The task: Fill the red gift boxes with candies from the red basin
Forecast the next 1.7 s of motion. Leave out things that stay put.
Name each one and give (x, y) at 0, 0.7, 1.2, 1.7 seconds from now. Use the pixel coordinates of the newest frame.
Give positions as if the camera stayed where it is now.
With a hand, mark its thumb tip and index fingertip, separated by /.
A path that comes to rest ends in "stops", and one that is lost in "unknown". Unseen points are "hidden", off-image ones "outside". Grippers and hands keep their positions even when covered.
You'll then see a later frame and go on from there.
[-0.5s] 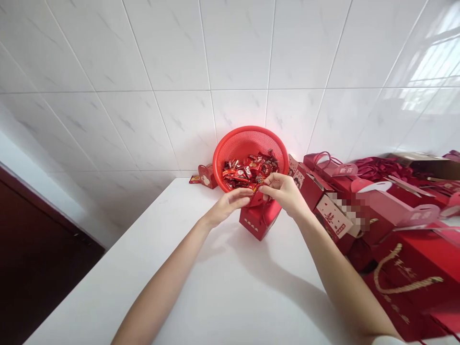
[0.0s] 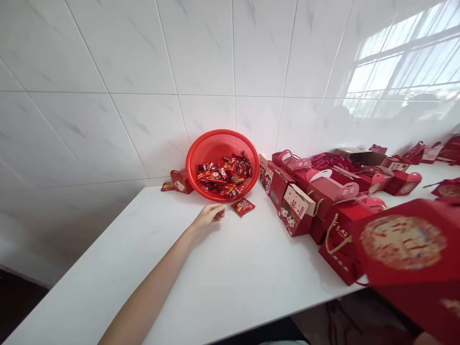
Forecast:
red gift box with round gold emblem: (297, 198) (389, 181) (353, 172) (337, 175)
left hand: (228, 206)/(223, 214) (237, 213)/(230, 219) stops

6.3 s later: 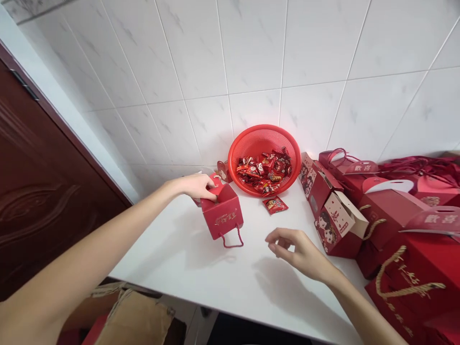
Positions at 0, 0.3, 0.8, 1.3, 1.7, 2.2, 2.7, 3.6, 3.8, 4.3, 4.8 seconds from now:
red gift box with red cord handles: (222, 213) (243, 223) (249, 220) (240, 211) (243, 216) (244, 219) (244, 219) (236, 209) (253, 219) (250, 229) (245, 225)
red gift box with gold rope handles: (213, 186) (238, 188) stops
left hand: (217, 201)/(211, 200) (236, 212)/(240, 210) (231, 200)/(233, 196) (241, 238)/(234, 187) (243, 237)/(238, 195) (245, 238)/(240, 198) (244, 238)/(239, 197) (226, 195)/(245, 223) (228, 197)/(235, 205) (247, 218)/(241, 231) (239, 209)/(244, 215)
right hand: (268, 243)/(265, 241) (244, 233)/(251, 195) (250, 234)/(256, 202) (244, 238)/(257, 188) (250, 217)/(259, 190) (246, 218)/(253, 198) (249, 216)/(253, 196) (257, 205)/(256, 203) (266, 200)/(278, 215) (254, 206)/(273, 215) (262, 183)/(270, 186)

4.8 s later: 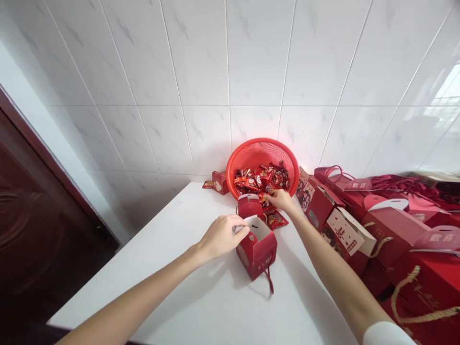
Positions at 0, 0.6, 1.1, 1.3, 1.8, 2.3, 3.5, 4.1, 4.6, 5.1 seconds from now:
red gift box with red cord handles: (257, 247) (252, 246) (257, 248) (257, 248) (257, 248) (257, 248) (256, 250) (262, 255) stops
red LOVE candy packet: (267, 196) (264, 184) (249, 218) (246, 217) (244, 220) (238, 217) (222, 278) (217, 274) (215, 276) (215, 278)
red snack packet with gold print: (276, 220) (276, 220) (276, 220) (276, 220) (275, 205) (271, 195) (274, 222) (278, 225) stops
left hand: (248, 228)/(252, 234) (246, 228)/(247, 228) (246, 216)/(247, 216) (245, 213)/(245, 215) (245, 215)/(242, 216) (236, 212)/(238, 206) (236, 258)/(245, 246) (228, 256)/(240, 251) (231, 256)/(238, 253) (232, 257)/(236, 254)
right hand: (264, 197)/(273, 201) (264, 194)/(272, 186) (270, 209)/(273, 208) (272, 219)/(278, 214) (274, 208)/(277, 197) (274, 193)/(270, 187) (271, 217)/(272, 216) (258, 186)/(259, 182) (262, 178)/(258, 177) (256, 190)/(255, 186)

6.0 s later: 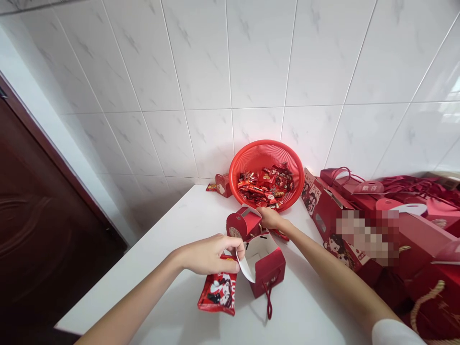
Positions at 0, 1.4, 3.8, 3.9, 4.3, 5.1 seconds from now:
red gift box with red cord handles: (264, 265) (263, 269) (263, 284) stops
red LOVE candy packet: (218, 290) (218, 289) (261, 277) (261, 277) (258, 272) hidden
left hand: (236, 269)/(238, 264) (244, 269)/(240, 266) (254, 274)/(267, 259) (253, 274)/(263, 266) (253, 275)/(262, 248) (254, 273)/(268, 242)
right hand: (259, 225)/(255, 219) (267, 188)/(273, 188) unknown

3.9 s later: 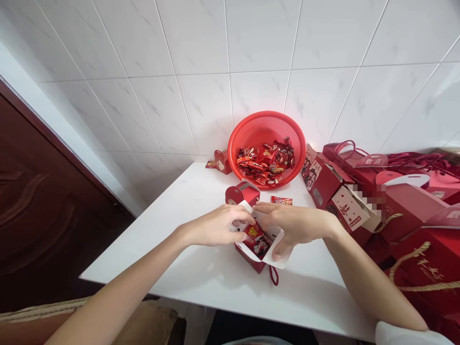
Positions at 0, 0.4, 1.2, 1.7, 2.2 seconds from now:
red gift box with red cord handles: (257, 244) (256, 242) (255, 243) (245, 244) (243, 241)
left hand: (248, 237)/(258, 231) (248, 237)/(258, 215) (249, 236)/(264, 211) (250, 242)/(248, 220) (247, 240)/(241, 226)

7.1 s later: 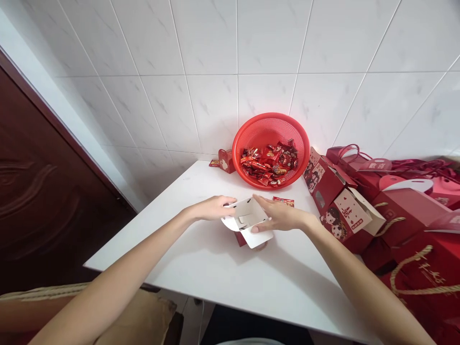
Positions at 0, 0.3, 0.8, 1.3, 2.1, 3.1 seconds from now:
left hand: (236, 214)/(241, 211) (245, 210)/(233, 214) (238, 194)/(234, 203) (238, 206)/(245, 201) (238, 211)/(247, 203) (245, 209)/(250, 201)
right hand: (251, 231)/(251, 194) (247, 224)/(249, 191) (259, 185)/(252, 181) (258, 176)/(256, 162) (265, 160)/(267, 158) (294, 166)/(296, 162)

